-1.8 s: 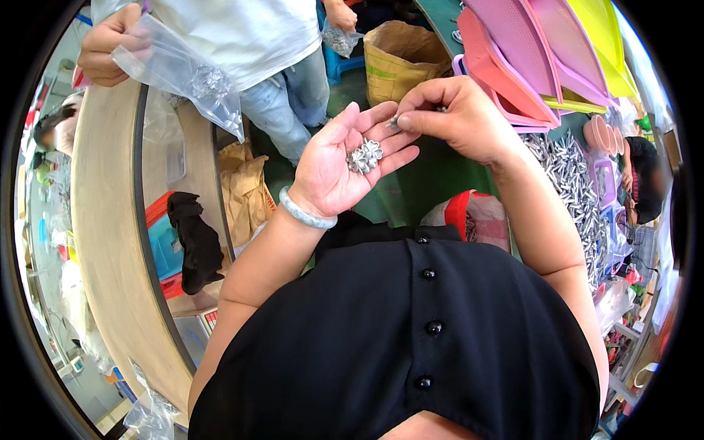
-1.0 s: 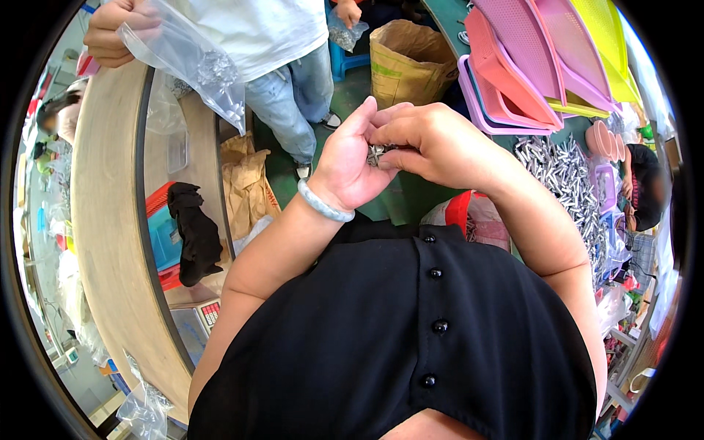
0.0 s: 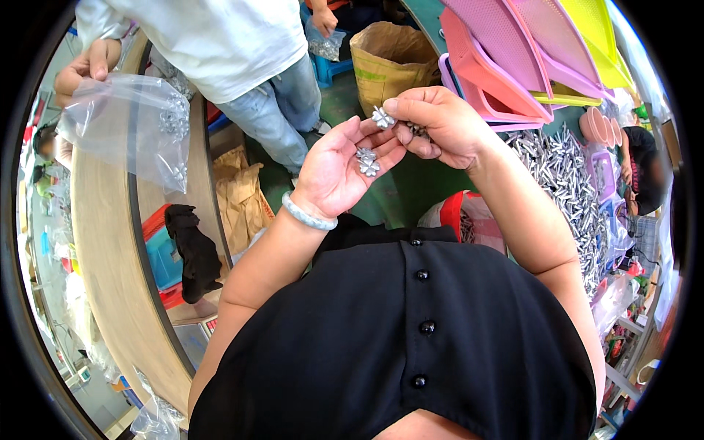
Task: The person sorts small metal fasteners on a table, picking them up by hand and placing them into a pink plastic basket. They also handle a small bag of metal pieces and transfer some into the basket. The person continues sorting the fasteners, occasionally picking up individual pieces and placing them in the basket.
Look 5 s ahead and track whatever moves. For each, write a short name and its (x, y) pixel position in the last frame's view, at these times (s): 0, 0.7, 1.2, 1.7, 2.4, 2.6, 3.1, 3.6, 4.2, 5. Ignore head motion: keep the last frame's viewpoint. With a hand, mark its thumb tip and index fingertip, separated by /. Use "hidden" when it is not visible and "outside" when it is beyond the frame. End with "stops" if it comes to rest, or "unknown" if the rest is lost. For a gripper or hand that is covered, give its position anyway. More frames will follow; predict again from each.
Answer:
silver flower-shaped metal pieces: (367, 162) (365, 144) (371, 145) (370, 134) (377, 123) (413, 143) (414, 140) (401, 132) (384, 131) (394, 82)
left hand: (352, 118)/(385, 121) (351, 116)/(374, 98) (362, 131)/(378, 88) (353, 117)/(380, 84) (356, 117)/(383, 97) (360, 121)/(374, 109) (357, 114)/(373, 117) (363, 109)/(365, 112) (345, 108)/(352, 115) (287, 61)/(292, 60)
right hand: (389, 104)/(392, 122) (388, 139)/(378, 133) (386, 156)/(375, 135) (412, 122)/(406, 120) (390, 121)/(384, 125) (394, 112)/(393, 127) (397, 107)/(386, 126) (384, 95)/(383, 119) (367, 97)/(362, 115) (389, 56)/(379, 58)

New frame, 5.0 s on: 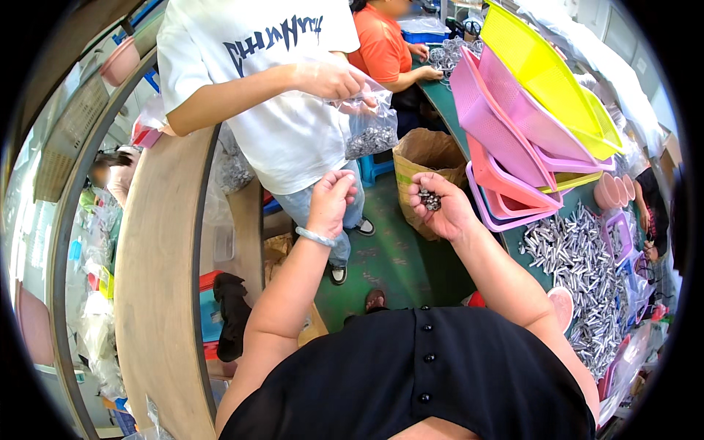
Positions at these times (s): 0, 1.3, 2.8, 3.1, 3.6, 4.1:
silver flower-shaped metal pieces: (429, 199) (337, 178) (274, 184) hidden hidden hidden
left hand: (348, 175)/(351, 174) (312, 165)/(333, 149) (250, 180)/(259, 162) (256, 173)/(270, 155) (257, 176)/(280, 144) (250, 221)/(275, 203)
right hand: (425, 177)/(418, 179) (387, 132)/(380, 128) (444, 248)/(440, 247) unknown

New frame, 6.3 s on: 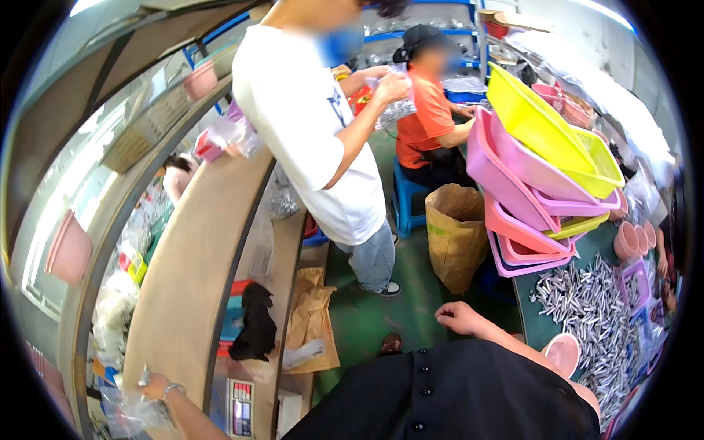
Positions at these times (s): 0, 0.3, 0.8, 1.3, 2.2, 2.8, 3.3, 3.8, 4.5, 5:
round pink plastic basket: (561, 354) (561, 354) (561, 354) (561, 354) (561, 354) (561, 354) (561, 354) (561, 354) (570, 350) (611, 225)
left hand: (149, 371)/(139, 382) (249, 305)/(247, 299) (373, 324)/(371, 316) (428, 332)/(426, 322) (533, 313)/(551, 304) (532, 311)/(548, 301) (533, 312)/(549, 301) (538, 310)/(551, 301) (538, 319)/(549, 309) (535, 329)/(547, 315)
right hand: (439, 320)/(438, 319) (468, 342)/(467, 342) (483, 381)/(482, 384) (479, 404)/(474, 409) (410, 420)/(407, 420) (408, 406)/(405, 406) (445, 406)/(443, 405) (469, 411)/(469, 408) (574, 371)/(580, 364) (610, 237)/(614, 233)

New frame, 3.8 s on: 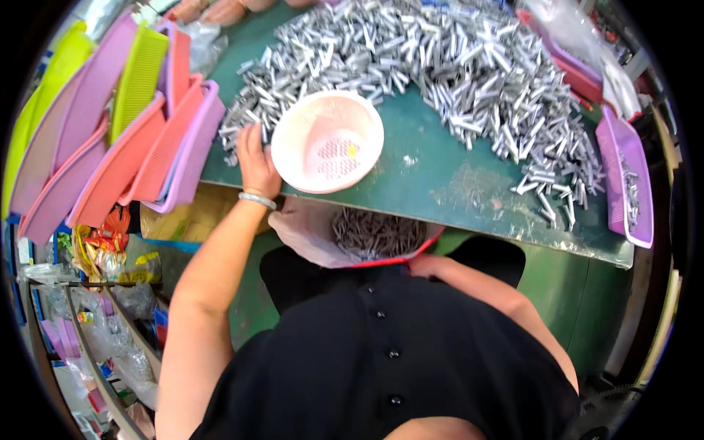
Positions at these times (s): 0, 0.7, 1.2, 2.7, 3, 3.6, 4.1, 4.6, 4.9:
round pink plastic basket: (328, 142) (312, 113) (265, 3) (261, 13) stops
handful of silver metal tubes: hidden hidden hidden hidden hidden hidden (511, 114) (471, 128) (447, 137)
silver metal tube: hidden hidden hidden hidden hidden hidden hidden (454, 139) (429, 148)
left hand: (268, 149)/(259, 125) (279, 153)/(269, 130) (286, 163)/(274, 138) (319, 150)/(311, 127) (356, 148)/(353, 122) (433, 133)/(428, 97) (445, 138)/(443, 109) (455, 144)/(443, 147) (437, 153)/(428, 145)
right hand: (403, 276)/(403, 271) (370, 109)/(364, 92) (278, 7)/(280, 1) (466, 87)/(461, 55) (454, 91)/(446, 62) (470, 123)/(461, 106) (498, 116)/(502, 85) (475, 112)/(476, 98) (453, 122)/(452, 111)

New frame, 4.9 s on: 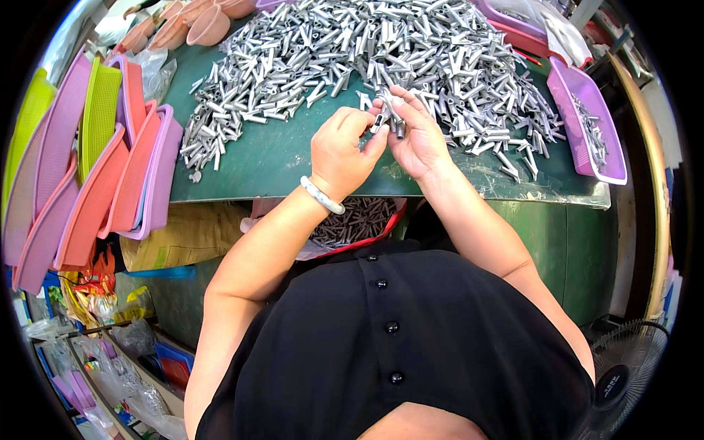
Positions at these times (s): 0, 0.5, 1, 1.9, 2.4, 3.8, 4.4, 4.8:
handful of silver metal tubes: (392, 114) (377, 125) (368, 144) (359, 162) (364, 185) (357, 169) (365, 166) (369, 174)
silver metal tube: (374, 128) (348, 152) (325, 192) hidden hidden hidden hidden hidden
left hand: (383, 131)/(372, 125) (342, 158)/(340, 148) (320, 194)/(318, 184) (323, 161)/(318, 150) (341, 165)/(339, 155) (346, 180)/(335, 162) (346, 177)/(344, 168) (347, 184)/(346, 173)
right hand: (395, 99)/(394, 89) (384, 112)/(372, 100) (370, 125)/(355, 117) (352, 143)/(342, 138) (344, 159)/(338, 152) (359, 179)/(342, 145) (360, 173)/(348, 148) (361, 179)/(350, 156)

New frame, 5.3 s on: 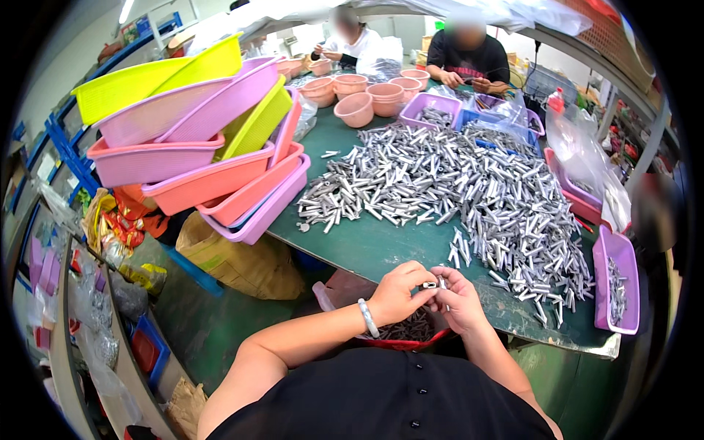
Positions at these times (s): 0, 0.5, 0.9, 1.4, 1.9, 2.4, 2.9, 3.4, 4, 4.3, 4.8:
handful of silver metal tubes: (443, 290) (458, 268) (452, 272) (449, 277) (439, 282) (436, 281) hidden hidden hidden hidden hidden
silver metal tube: (429, 286) (423, 260) (419, 262) (422, 272) hidden hidden hidden hidden hidden hidden hidden
few silver metal tubes: hidden hidden hidden hidden hidden hidden hidden hidden hidden (466, 240) (428, 253)
few silver metal tubes: hidden hidden hidden hidden hidden hidden hidden hidden hidden (506, 242) (449, 258)
left hand: (431, 291)/(434, 282) (426, 269)/(430, 259) (424, 269)/(430, 254) (420, 275)/(427, 264) (427, 294)/(429, 275) (427, 282)/(432, 274) (408, 304)/(409, 292) (460, 256)/(445, 244) (460, 261)/(448, 251) (469, 256)/(468, 240) (428, 263)/(435, 248)
right hand: (436, 291)/(434, 271) (456, 286)/(457, 245) (453, 285)/(455, 241) (451, 288)/(462, 238) (442, 290)/(463, 240) (441, 284)/(461, 243) (470, 258)/(476, 248) (470, 255)/(473, 248) (487, 248)/(489, 239) (508, 245)/(504, 231) (451, 263)/(454, 225)

